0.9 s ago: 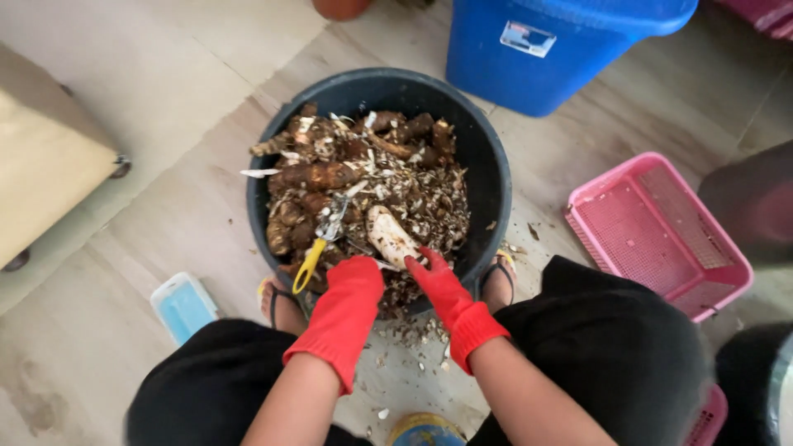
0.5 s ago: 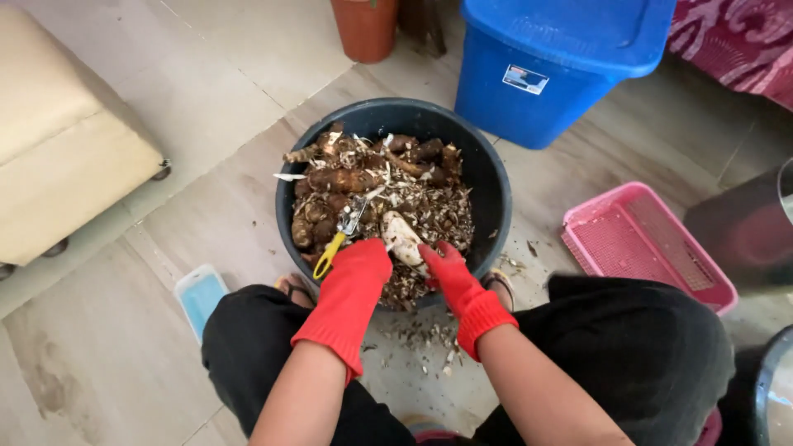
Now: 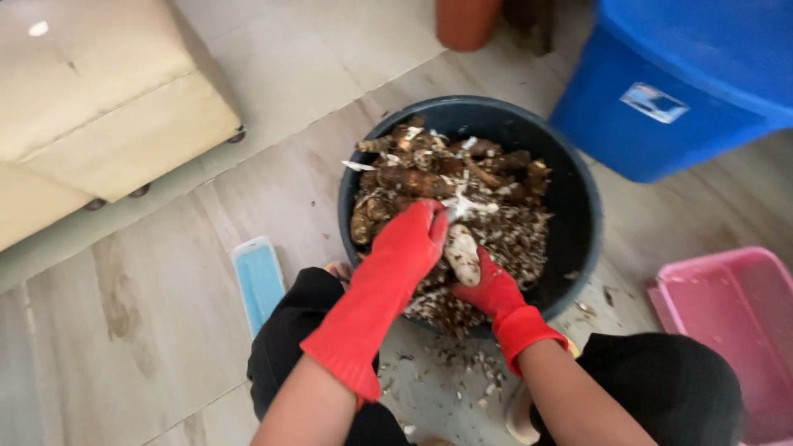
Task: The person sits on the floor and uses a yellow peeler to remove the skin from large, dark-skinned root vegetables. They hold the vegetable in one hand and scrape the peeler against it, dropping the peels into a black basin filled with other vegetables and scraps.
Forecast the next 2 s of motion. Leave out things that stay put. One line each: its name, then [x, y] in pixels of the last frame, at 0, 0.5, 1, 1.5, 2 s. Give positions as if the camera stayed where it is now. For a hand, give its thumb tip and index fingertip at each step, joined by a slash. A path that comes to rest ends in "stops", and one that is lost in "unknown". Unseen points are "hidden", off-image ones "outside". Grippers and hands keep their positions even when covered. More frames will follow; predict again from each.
peeled white root vegetable: [462, 255] [465, 248] [572, 143] [581, 137] [603, 136]
white vegetable peeler: [458, 207] [443, 173] [561, 117] [551, 135] [563, 168]
left hand: [445, 216]/[435, 206] [435, 194]/[430, 173] [534, 153]/[544, 114] [535, 176]/[544, 143] [548, 202]/[554, 173]
right hand: [450, 286]/[476, 249] [453, 254]/[467, 239] [613, 119]/[553, 117] [637, 115]/[580, 112] [647, 118]/[582, 124]

